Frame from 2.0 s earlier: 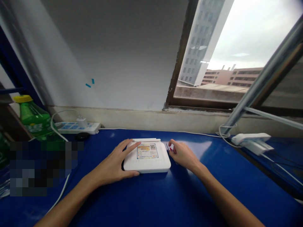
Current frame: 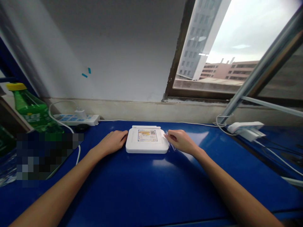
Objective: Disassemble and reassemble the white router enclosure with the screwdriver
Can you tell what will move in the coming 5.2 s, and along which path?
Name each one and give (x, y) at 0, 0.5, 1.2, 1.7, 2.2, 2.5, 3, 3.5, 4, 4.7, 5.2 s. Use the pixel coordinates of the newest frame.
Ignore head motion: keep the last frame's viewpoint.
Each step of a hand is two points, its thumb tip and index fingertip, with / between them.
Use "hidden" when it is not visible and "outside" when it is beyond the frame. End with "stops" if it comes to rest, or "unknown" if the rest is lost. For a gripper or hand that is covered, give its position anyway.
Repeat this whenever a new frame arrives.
screwdriver shaft with red collar: (168, 135) (168, 136) (169, 138) (165, 125) (151, 140) (139, 128) (140, 131) (142, 131) (147, 135) (153, 138) (154, 138)
translucent purple screwdriver handle: (173, 146) (172, 147) (173, 144) (170, 136) (157, 144) (159, 143) (169, 139) stops
left hand: (128, 137)/(127, 141) (126, 135)/(125, 140) (129, 129)/(129, 131) (144, 134)/(144, 135) (151, 137)/(150, 143) (140, 125)/(140, 128) (141, 127)/(140, 130) (143, 128)/(141, 130) (147, 136)/(143, 134) (142, 137)/(146, 136) (144, 140)/(145, 142)
right hand: (167, 136)/(172, 142) (166, 138)/(164, 139) (171, 143)/(172, 141) (167, 132)/(166, 129) (157, 147)/(153, 142) (159, 145)/(156, 141) (169, 135)/(167, 134) (169, 132)/(168, 133) (162, 140)/(159, 128) (162, 139)/(163, 144) (165, 133)/(170, 145)

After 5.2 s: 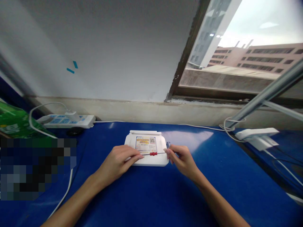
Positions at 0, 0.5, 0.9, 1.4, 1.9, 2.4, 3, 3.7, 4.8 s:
white router: (146, 148) (146, 148) (146, 148) (146, 148) (147, 148) (157, 140) (143, 150) (146, 152) (146, 152)
screwdriver shaft with red collar: (153, 154) (144, 139) (144, 139) (163, 144) (183, 132) (186, 138) (184, 137) (171, 140) (152, 141)
left hand: (141, 157)/(143, 158) (132, 142)/(133, 145) (134, 143)/(135, 141) (150, 153)/(149, 142) (161, 170)/(173, 140) (160, 152)/(159, 111) (133, 165)/(135, 130) (147, 151)/(151, 139) (142, 140)/(139, 138)
right hand: (166, 148)/(171, 161) (172, 140)/(173, 145) (170, 143)/(170, 138) (168, 147)/(165, 148) (186, 135)/(185, 136) (189, 132)/(190, 138) (188, 131)/(184, 136) (176, 138)/(178, 142) (171, 147)/(173, 144)

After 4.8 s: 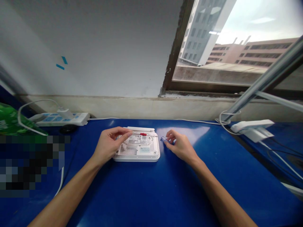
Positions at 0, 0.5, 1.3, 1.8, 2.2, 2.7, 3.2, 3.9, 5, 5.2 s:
white router: (137, 145) (137, 145) (137, 145) (137, 145) (137, 145) (139, 148) (143, 152) (146, 153) stops
screwdriver shaft with red collar: (143, 134) (142, 134) (150, 141) (152, 142) (151, 141) (160, 134) (158, 138) stops
translucent purple screwdriver handle: (164, 140) (163, 138) (164, 142) (165, 138) (165, 139) (172, 128) (164, 131) (163, 131) (163, 132) (162, 134)
left hand: (133, 133)/(131, 133) (131, 132)/(130, 131) (139, 140)/(138, 142) (143, 145)/(143, 145) (144, 146)/(143, 143) (142, 166)/(142, 137) (146, 170)/(146, 139) (149, 172)/(149, 141) stops
right hand: (165, 142)/(167, 138) (166, 142)/(167, 132) (160, 145)/(161, 137) (157, 144)/(161, 135) (155, 143)/(156, 139) (164, 134)/(174, 118) (161, 138)/(164, 122) (160, 136)/(161, 125) (162, 137)/(160, 122) (159, 138)/(158, 125)

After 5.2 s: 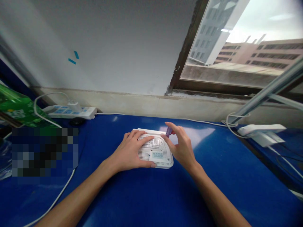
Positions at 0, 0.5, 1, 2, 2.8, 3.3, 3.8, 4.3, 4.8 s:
white router: (151, 149) (151, 148) (151, 149) (152, 149) (151, 149) (149, 148) (148, 145) (148, 145) (146, 143)
translucent purple screwdriver handle: (169, 131) (170, 130) (170, 130) (171, 133) (171, 129) (171, 127) (165, 126) (167, 127) (167, 128)
left hand: (154, 168)/(154, 138) (155, 168)/(154, 137) (155, 168)/(155, 137) (155, 167)/(155, 137) (155, 166)/(155, 137) (153, 163)/(154, 137) (151, 161)/(151, 135) (150, 159)/(150, 134) (149, 156)/(149, 133)
right hand: (165, 135)/(165, 123) (169, 135)/(168, 121) (168, 135)/(166, 122) (168, 135)/(167, 124) (169, 135)/(166, 125) (164, 127)/(160, 123) (160, 124)/(154, 123) (162, 128)/(156, 129) (162, 131)/(153, 124)

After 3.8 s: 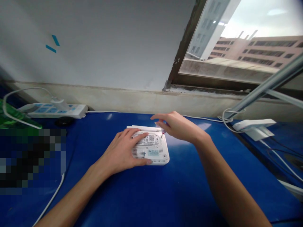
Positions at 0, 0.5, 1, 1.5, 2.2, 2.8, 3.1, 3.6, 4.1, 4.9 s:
white router: (146, 146) (146, 146) (144, 144) (144, 143) (144, 144) (144, 144) (144, 144) (144, 144) (143, 143) (139, 143)
translucent purple screwdriver handle: (164, 125) (166, 126) (167, 127) (166, 127) (166, 126) (165, 124) (166, 123) (166, 126) (170, 124) (160, 125)
right hand: (159, 123)/(152, 122) (161, 128)/(154, 129) (161, 131)/(151, 124) (160, 128)/(153, 123) (161, 130)/(152, 124) (162, 126)/(155, 124) (159, 125)/(155, 126) (163, 129)/(149, 117) (168, 128)/(152, 116) (151, 123)/(148, 114)

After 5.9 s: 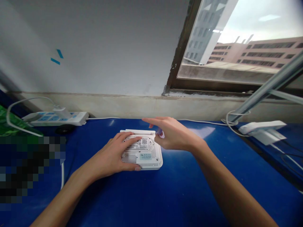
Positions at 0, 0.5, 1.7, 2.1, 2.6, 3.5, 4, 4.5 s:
white router: (139, 150) (139, 150) (139, 150) (140, 150) (143, 150) (143, 150) (140, 144) (138, 144)
screwdriver shaft with red collar: hidden hidden (158, 133) (165, 130) (183, 129) (181, 132) (168, 141) (158, 144)
translucent purple screwdriver handle: (160, 132) (159, 129) (162, 121) (172, 115) (185, 115) (184, 120) (176, 127) (164, 136)
small black screw: hidden hidden hidden (161, 136) (176, 136) (170, 150) stops
left hand: (138, 168)/(141, 138) (138, 168)/(142, 138) (138, 167)/(142, 138) (147, 152)/(145, 134) (165, 141)/(166, 142) (161, 151)/(164, 136) (143, 164)/(146, 134) (143, 163)/(146, 132)
right hand: (154, 133)/(143, 121) (151, 129)/(146, 126) (157, 129)/(150, 116) (164, 123)/(160, 111) (180, 124)/(180, 117) (179, 129)/(179, 125) (170, 140)/(169, 135) (158, 148)/(160, 141)

